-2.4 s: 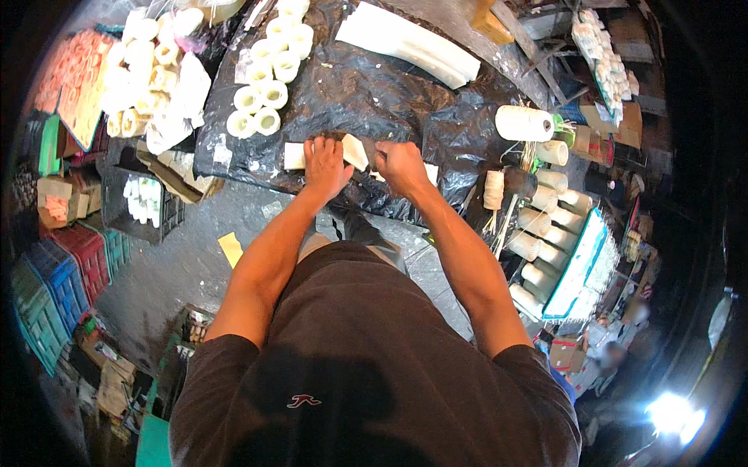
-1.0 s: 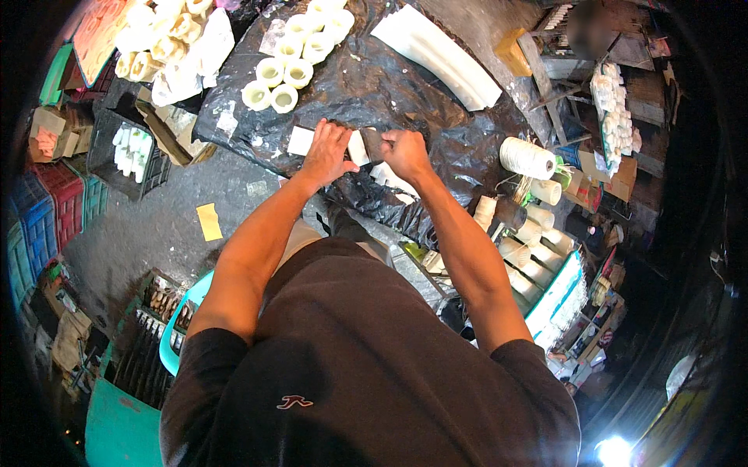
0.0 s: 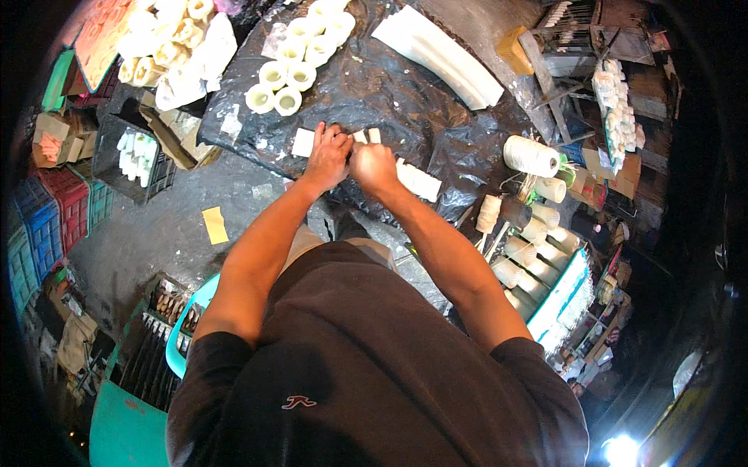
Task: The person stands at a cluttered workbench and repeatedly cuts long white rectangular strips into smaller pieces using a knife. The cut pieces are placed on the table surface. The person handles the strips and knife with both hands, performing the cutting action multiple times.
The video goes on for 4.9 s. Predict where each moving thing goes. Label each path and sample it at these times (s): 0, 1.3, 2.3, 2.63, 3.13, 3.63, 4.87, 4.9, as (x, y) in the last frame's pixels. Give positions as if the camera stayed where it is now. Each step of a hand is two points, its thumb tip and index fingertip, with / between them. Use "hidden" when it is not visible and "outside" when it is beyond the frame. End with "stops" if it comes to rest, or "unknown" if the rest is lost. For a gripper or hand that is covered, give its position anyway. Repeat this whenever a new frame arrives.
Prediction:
metal scraper knife: (352, 152) (352, 144) (348, 147) (344, 145) (343, 145) (352, 153) (377, 217) (374, 215)
white wax strip: (318, 145) (338, 145) (335, 147) (335, 147) (335, 145) (334, 149) hidden hidden
left hand: (351, 162)/(352, 139) (336, 162)/(338, 126) (336, 160)/(335, 129) (333, 156)/(336, 127) (332, 159)/(336, 129) (332, 157)/(336, 125) (388, 128)/(396, 105) (392, 117)/(402, 94)
right hand: (358, 154)/(362, 156) (358, 147)/(361, 144) (356, 152)/(359, 143) (351, 146)/(353, 140) (347, 146)/(350, 147) (369, 155)/(372, 151) (388, 231)/(388, 218) (385, 230)/(385, 217)

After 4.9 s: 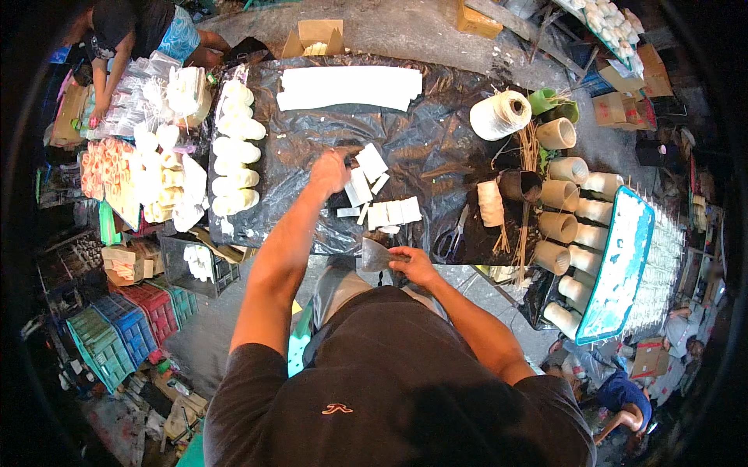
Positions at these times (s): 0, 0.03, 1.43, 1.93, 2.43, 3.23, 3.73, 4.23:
metal scraper knife: (375, 255) (372, 254) (408, 212) (370, 198) stops
white wax strip: (351, 85) (351, 85) (327, 205) (316, 207) stops
left hand: (346, 173)/(344, 148) (342, 162)/(341, 137) (315, 205)/(316, 202) (363, 213)/(364, 193) (367, 210)/(374, 189) (361, 211)/(365, 190) (353, 211)/(359, 190) (351, 211)/(354, 190)
right hand: (390, 264)/(389, 252) (386, 264)/(386, 252) (419, 215)/(423, 211) (375, 204)/(380, 201) (370, 198)/(379, 199) (371, 198)/(375, 197) stops

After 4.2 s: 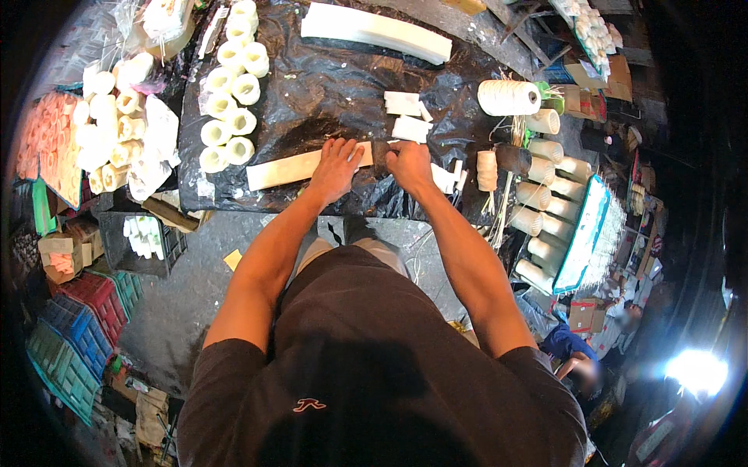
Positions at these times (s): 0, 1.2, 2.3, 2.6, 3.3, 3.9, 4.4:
metal scraper knife: (381, 155) (367, 154) (352, 153) (344, 156) (335, 156) (323, 159) (310, 162)
white wax strip: (311, 165) (303, 166) (297, 167) (295, 167) stops
left hand: (354, 168)/(361, 145) (347, 170)/(351, 147) (333, 171)/(334, 143) (272, 193)/(258, 171) (263, 182)/(254, 178) (264, 184)/(257, 179) (277, 185)/(268, 175)
right hand: (390, 154)/(389, 151) (374, 152)/(376, 151) (358, 153)/(361, 148) (347, 158)/(352, 158) (337, 159)/(346, 159) (328, 159)/(333, 161) (317, 165)/(322, 164)

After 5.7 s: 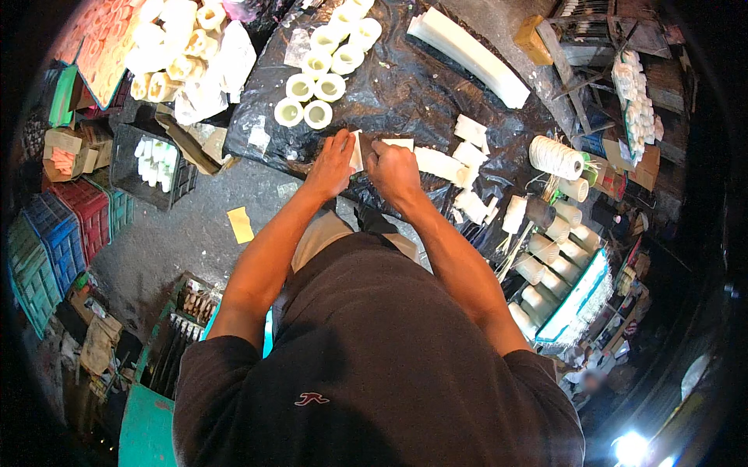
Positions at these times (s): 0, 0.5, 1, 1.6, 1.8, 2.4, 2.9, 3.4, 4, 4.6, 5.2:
metal scraper knife: (367, 149) (361, 148) (370, 154) (359, 149) (357, 151) (364, 156) (415, 189) (405, 184) (391, 171) (386, 165) (412, 196)
left hand: (350, 170)/(353, 136) (347, 166)/(353, 133) (351, 171)/(350, 135) (350, 170)/(351, 137) (348, 170)/(351, 138) (349, 168)/(349, 133) (376, 158)/(394, 132) (370, 185)/(377, 145) (365, 176)/(374, 148) (368, 172)/(375, 150) (366, 183)/(347, 135)
right hand: (372, 155)/(377, 155) (365, 149)/(370, 153) (377, 153)/(379, 150) (364, 150)/(368, 152) (363, 157)/(367, 157) (375, 161)/(379, 158) (424, 196)/(428, 189) (414, 186)/(417, 178) (394, 173)/(397, 177) (387, 167)/(391, 171) (420, 205)/(424, 200)

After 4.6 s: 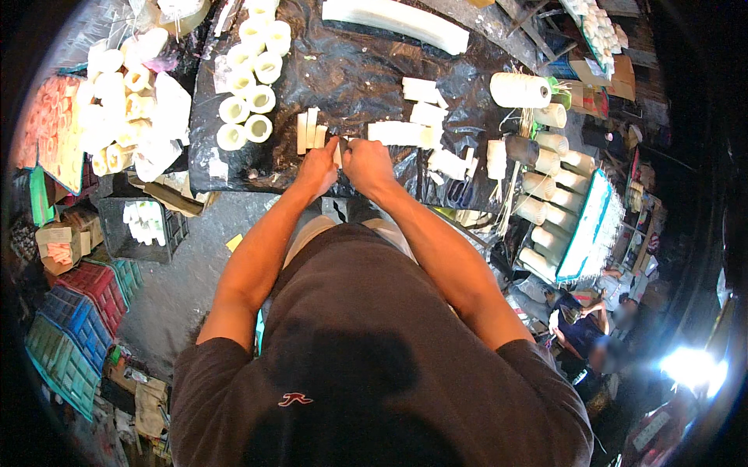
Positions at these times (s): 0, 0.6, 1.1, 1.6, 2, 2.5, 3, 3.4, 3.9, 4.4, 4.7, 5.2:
metal scraper knife: (345, 152) (383, 173) (366, 128) (404, 183) (409, 190) (396, 193) (412, 171) (393, 184) (378, 172) (382, 174) (352, 174) (343, 175)
white wax strip: (397, 19) (397, 19) (397, 19) (396, 22) (402, 21) (398, 86) (323, 172) (335, 173) (327, 174) (323, 172) (311, 173) (303, 175)
left hand: (335, 164)/(334, 140) (334, 175)/(299, 136) (334, 94)/(332, 79) (376, 19)/(387, 9) (367, 17)/(376, 1) (371, 109)/(378, 75) (302, 187)/(319, 151) (342, 187)/(347, 161) (358, 185)/(368, 162) (289, 188)/(286, 157) (284, 189)/(278, 159) (279, 194)/(273, 166)
right hand: (346, 153)/(352, 155) (393, 179)/(397, 173) (375, 140)/(378, 133) (413, 195)/(413, 186) (420, 199)/(418, 192) (411, 197)/(407, 188) (424, 178)/(424, 173) (403, 194)/(402, 190) (381, 176)/(383, 175) (396, 170)/(396, 162) (361, 173)/(363, 175) (346, 175)/(351, 178)

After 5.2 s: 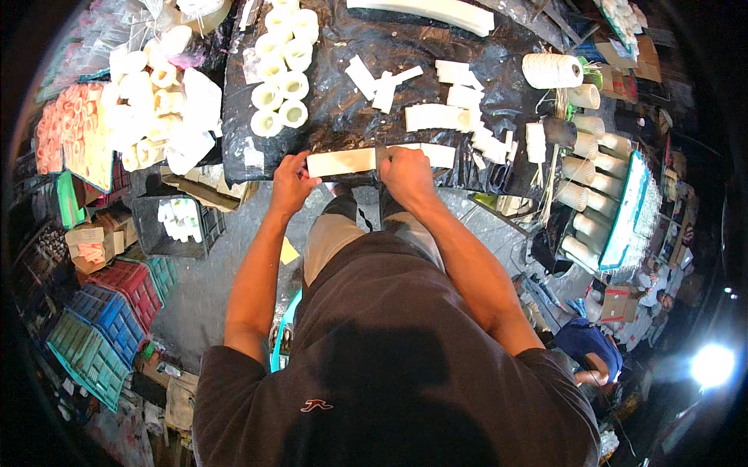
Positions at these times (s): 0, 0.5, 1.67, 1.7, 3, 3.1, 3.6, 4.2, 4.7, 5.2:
metal scraper knife: (382, 160) (383, 157) (349, 168) (349, 167) (330, 155) (329, 154) (331, 152) (411, 175) (376, 144) (370, 143)
white wax strip: (341, 162) (343, 162) (327, 159) (328, 159) (327, 158) (327, 158) (324, 152) hidden hidden hidden
left hand: (317, 182)/(310, 154) (319, 180)/(310, 154) (321, 169)/(310, 150) (324, 169)/(314, 149) (327, 159)/(324, 142) (327, 158)/(324, 142) (331, 160)/(321, 140) (343, 133)/(336, 107) (362, 170)/(354, 134) (364, 164)/(363, 135)
right hand: (386, 160)/(391, 163) (389, 153)/(392, 152) (358, 171)/(363, 166) (358, 172)/(363, 167) (336, 160)/(345, 160) (333, 160)/(341, 162) (338, 149)/(345, 149) (426, 173)/(430, 167) (385, 150)/(387, 144) (375, 145)/(379, 143)

